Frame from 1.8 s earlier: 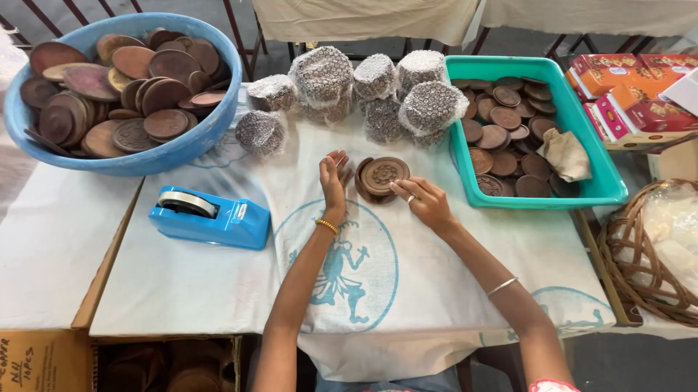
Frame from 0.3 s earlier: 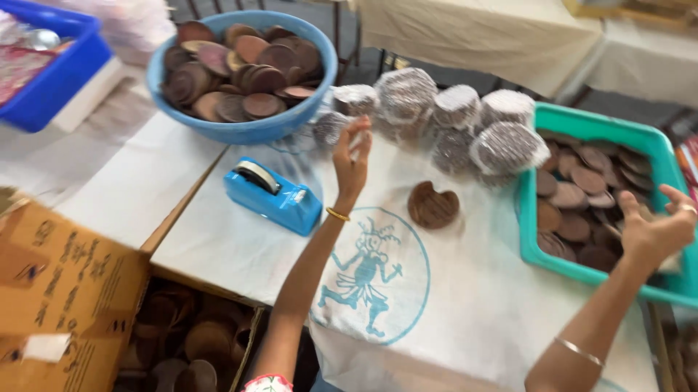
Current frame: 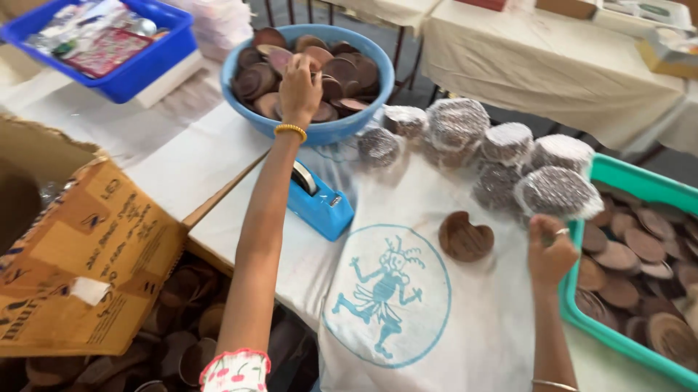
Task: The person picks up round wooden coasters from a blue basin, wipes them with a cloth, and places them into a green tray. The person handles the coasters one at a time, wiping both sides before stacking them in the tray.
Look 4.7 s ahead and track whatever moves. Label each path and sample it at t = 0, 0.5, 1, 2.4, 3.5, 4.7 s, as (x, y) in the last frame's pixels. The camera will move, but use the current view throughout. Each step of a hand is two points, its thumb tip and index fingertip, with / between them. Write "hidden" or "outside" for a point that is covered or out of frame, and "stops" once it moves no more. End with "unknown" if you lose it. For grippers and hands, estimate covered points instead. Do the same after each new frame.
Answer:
left hand: (321, 68)/(315, 61) (328, 107)/(301, 77) (314, 80)/(300, 75) (320, 84)/(312, 65) (309, 93)/(314, 83) (428, 185)/(428, 169)
right hand: (534, 217)/(536, 222) (509, 231)/(514, 227) (514, 235)/(519, 233) (516, 238)/(523, 233) (513, 242)/(520, 237) (504, 234)/(507, 228)

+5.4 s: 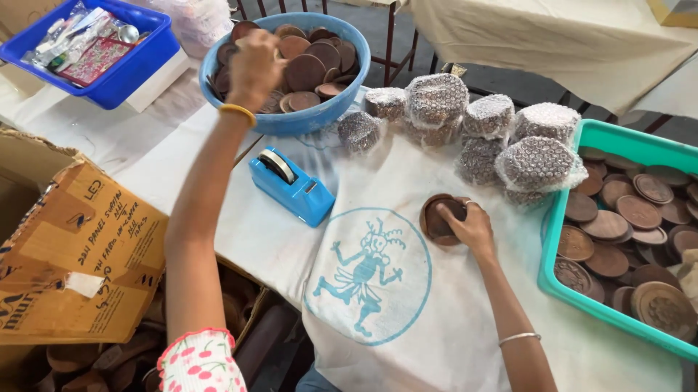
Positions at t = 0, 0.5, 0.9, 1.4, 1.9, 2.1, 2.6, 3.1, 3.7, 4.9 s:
small dark patterned coaster: hidden hidden hidden hidden hidden hidden hidden hidden (436, 204) (496, 201)
left hand: (287, 62)/(277, 45) (269, 95)/(249, 75) (269, 89)/(252, 71) (258, 79)/(232, 69) (277, 89)/(231, 79) (278, 92)/(230, 71) (270, 82)/(255, 57) (261, 67)/(266, 58) (420, 203)/(437, 205) (301, 76)/(314, 70)
right hand: (448, 206)/(457, 197) (435, 211)/(459, 204) (450, 203)/(449, 208) (450, 206)/(457, 210) (473, 188)/(464, 204) (474, 188)/(464, 205) (475, 188)/(464, 206) (487, 187)/(467, 206) (413, 212)/(447, 169) (502, 191)/(508, 187)

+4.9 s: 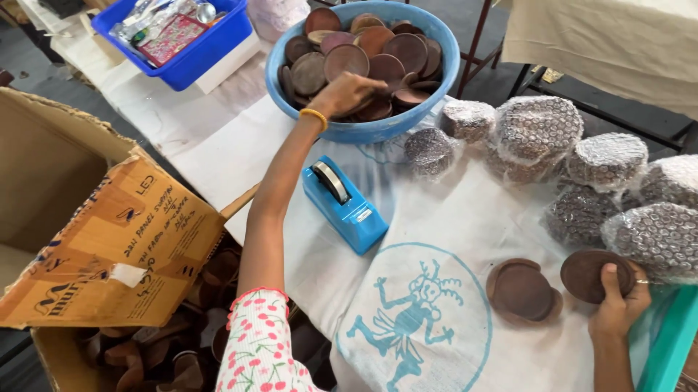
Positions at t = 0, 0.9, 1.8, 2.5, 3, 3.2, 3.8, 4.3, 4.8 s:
small dark patterned coaster: (595, 277) (603, 281) (611, 286) (612, 288) (612, 287) (607, 285) (606, 282) (615, 291) (592, 308)
large tan wooden coaster: hidden hidden (313, 69) (317, 55) (331, 49) (336, 65) (324, 30) (515, 45) (532, 211)
dark red wooden coaster: hidden hidden hidden hidden hidden hidden (306, 36) (395, 113) (506, 209)
reddish-brown wooden coaster: hidden hidden hidden hidden (298, 46) (311, 56) (297, 39) (463, 70) (491, 207)
left hand: (372, 89)/(387, 84) (336, 59)/(308, 59) (337, 78)/(298, 63) (318, 58)/(309, 64) (314, 54)/(307, 47) (326, 68)/(314, 50) (326, 45)/(304, 31) (488, 78)/(472, 55) (511, 222)/(511, 197)
right hand: (608, 267)/(616, 261) (617, 271)/(623, 268) (624, 275)/(631, 272) (624, 280)/(632, 280) (622, 279)/(631, 280) (617, 279)/(625, 280) (616, 270)/(626, 267) (613, 263)/(633, 267) (566, 242)/(580, 235)

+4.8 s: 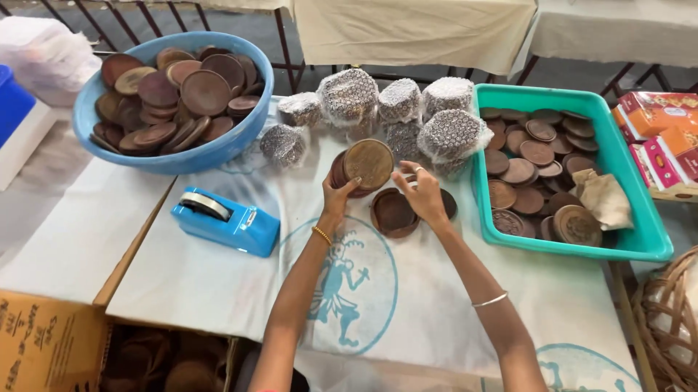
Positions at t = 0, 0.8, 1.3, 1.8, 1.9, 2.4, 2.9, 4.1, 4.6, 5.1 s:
large tan wooden coaster: (369, 163) (396, 214) (403, 181) (386, 177) (408, 160) (441, 149) (421, 148) (338, 174) hidden hidden
dark red wooden coaster: (351, 170) (346, 164) (349, 165) (366, 179) (388, 172) (382, 175) (375, 178) (375, 178) (375, 178) hidden
olive-brown wooden coaster: hidden hidden hidden (352, 171) (354, 169) (382, 193) (384, 209) (379, 211) (346, 177) (383, 183)
reddish-brown wooden coaster: (341, 174) (328, 172) (327, 173) (332, 172) (330, 172) (361, 167) (349, 158) (321, 175) hidden hidden
left hand: (360, 178)/(352, 161) (341, 170)/(333, 162) (345, 172)/(333, 159) (334, 167)/(335, 161) (335, 167)/(332, 162) (374, 173)/(362, 157) (339, 154)/(342, 154) (336, 169)/(325, 163) (323, 165)/(344, 161) (320, 165)/(333, 163)
right hand: (394, 171)/(402, 164) (402, 205)/(412, 189) (420, 166)/(423, 167) (396, 168)/(407, 161) (422, 155)/(424, 152) (458, 144)/(458, 142) (434, 145)/(440, 137) (382, 238)/(379, 187) (346, 205)/(347, 155) (375, 207)/(390, 168)

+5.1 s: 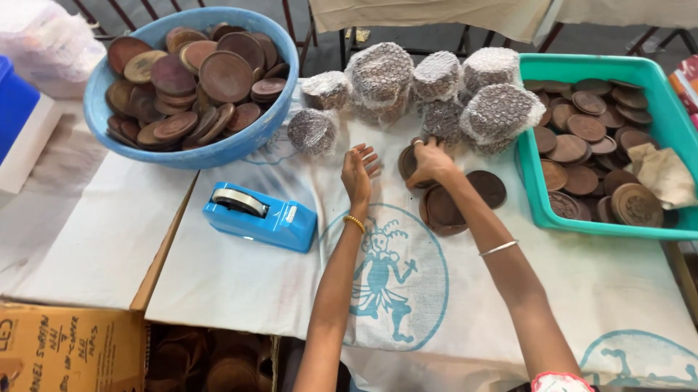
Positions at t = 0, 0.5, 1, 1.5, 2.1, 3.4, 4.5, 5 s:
small dark patterned coaster: (484, 189) (484, 189) (484, 189) (484, 189) (484, 189) (450, 210) (407, 176) (405, 175)
olive-brown wooden coaster: (417, 163) (414, 160) (423, 151) (494, 174) (632, 284) (651, 279) stops
left hand: (352, 150)/(363, 145) (354, 149)/(362, 146) (352, 151)/(360, 147) (357, 151)/(362, 148) (368, 155)/(369, 150) (370, 155)/(372, 150) (407, 179)/(406, 156) (403, 175)/(400, 155)
right hand: (409, 190)/(421, 147) (393, 183)/(418, 140) (407, 177)/(432, 128) (476, 202)/(496, 150) (595, 299)/(653, 260) (449, 237)/(455, 189) (464, 211)/(468, 194) (466, 194)/(467, 186)

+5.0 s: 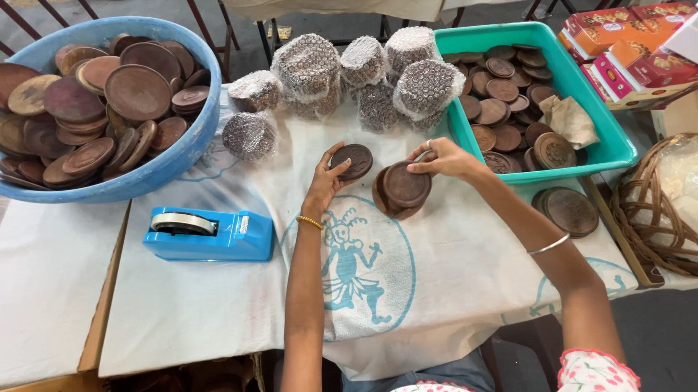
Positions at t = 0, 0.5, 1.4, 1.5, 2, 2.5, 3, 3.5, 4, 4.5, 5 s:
small plain brown coaster: (407, 183) (400, 195) (398, 193) (399, 194) (421, 152) (432, 160) (446, 160) stops
small dark patterned coaster: (351, 161) (352, 162) (353, 161) (354, 162) (353, 161) (357, 156) (375, 154) (399, 187) stops
left hand: (349, 161)/(343, 143) (350, 161)/(344, 144) (351, 161)/(345, 144) (352, 161)/(345, 143) (350, 159)/(344, 142) (344, 167)/(340, 138) (329, 151)/(331, 132) (314, 148)/(315, 133) (319, 148)/(321, 134) (334, 152)/(334, 141) (270, 114)/(267, 101)
right hand: (410, 169)/(410, 162) (401, 196)/(407, 163) (395, 214)/(401, 165) (397, 214)/(400, 164) (422, 146)/(416, 134) (404, 166)/(407, 142) (374, 188)/(374, 127) (398, 221)/(405, 161) (421, 176)/(429, 134) (479, 101)/(497, 62) (438, 147)/(437, 106)

